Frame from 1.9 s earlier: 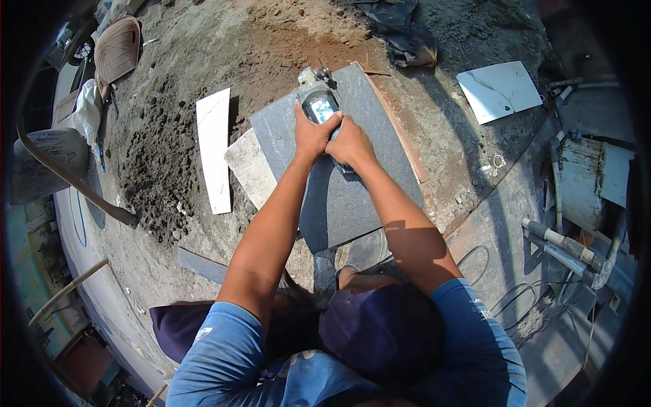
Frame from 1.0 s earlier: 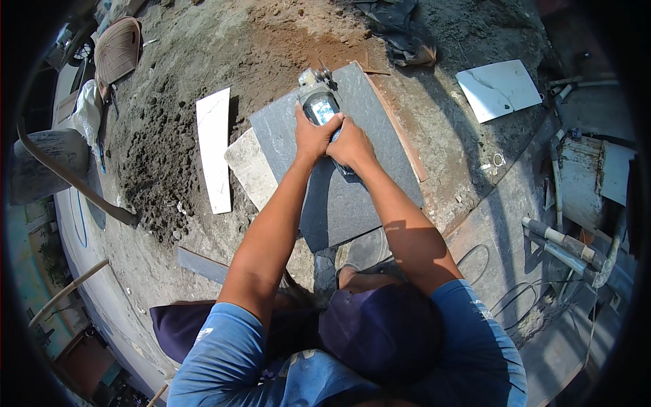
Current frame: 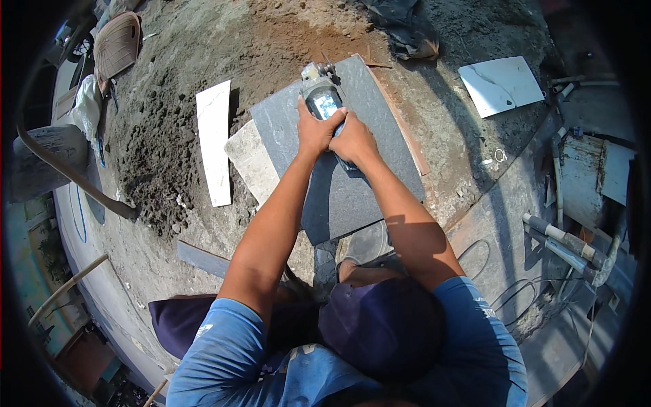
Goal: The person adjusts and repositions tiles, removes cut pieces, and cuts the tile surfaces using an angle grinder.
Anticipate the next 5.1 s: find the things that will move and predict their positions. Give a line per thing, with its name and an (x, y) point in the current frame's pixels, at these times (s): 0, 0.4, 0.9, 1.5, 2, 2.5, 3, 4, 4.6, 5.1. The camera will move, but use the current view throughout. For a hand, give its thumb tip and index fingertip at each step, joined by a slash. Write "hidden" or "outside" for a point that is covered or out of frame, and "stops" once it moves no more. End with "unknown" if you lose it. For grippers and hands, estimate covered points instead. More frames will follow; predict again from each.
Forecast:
blue angle grinder: (325, 106) (326, 107) (327, 108) (326, 110) (327, 112) (329, 111) (331, 113) (333, 114) stops

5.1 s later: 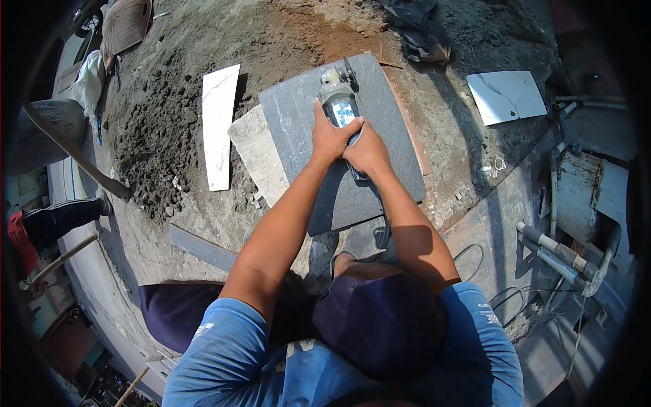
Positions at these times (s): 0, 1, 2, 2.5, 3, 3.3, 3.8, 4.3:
blue angle grinder: (342, 111) (344, 114) (341, 117) (340, 119) (340, 120) (342, 121) stops
left hand: (363, 120)/(316, 100) (365, 124)/(316, 103) (363, 126)/(317, 102) (362, 127)/(316, 104) (362, 128)/(316, 105) (360, 128)/(322, 107) (365, 132)/(318, 108) (366, 134)/(318, 109)
right hand: (344, 144)/(360, 127) (342, 147)/(361, 131) (343, 151)/(361, 135) (344, 153)/(360, 136) (342, 155)/(360, 137) (344, 156)/(361, 138) stops

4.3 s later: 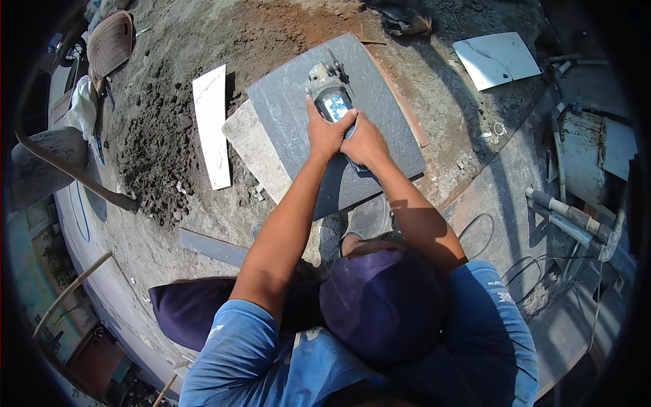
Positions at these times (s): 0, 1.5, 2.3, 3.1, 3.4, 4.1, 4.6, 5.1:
blue angle grinder: (335, 106) (339, 111) (341, 113) (343, 117) (344, 118) (345, 120) stops
left hand: (356, 112)/(307, 95) (360, 117)/(308, 99) (362, 120)/(310, 101) (362, 123)/(310, 105) (363, 124)/(311, 106) (366, 127)/(313, 109) (369, 130)/(317, 111) (369, 132)/(315, 113)
right hand: (340, 140)/(355, 120) (342, 142)/(358, 123) (343, 144)/(360, 125) (345, 147)/(361, 128) stops

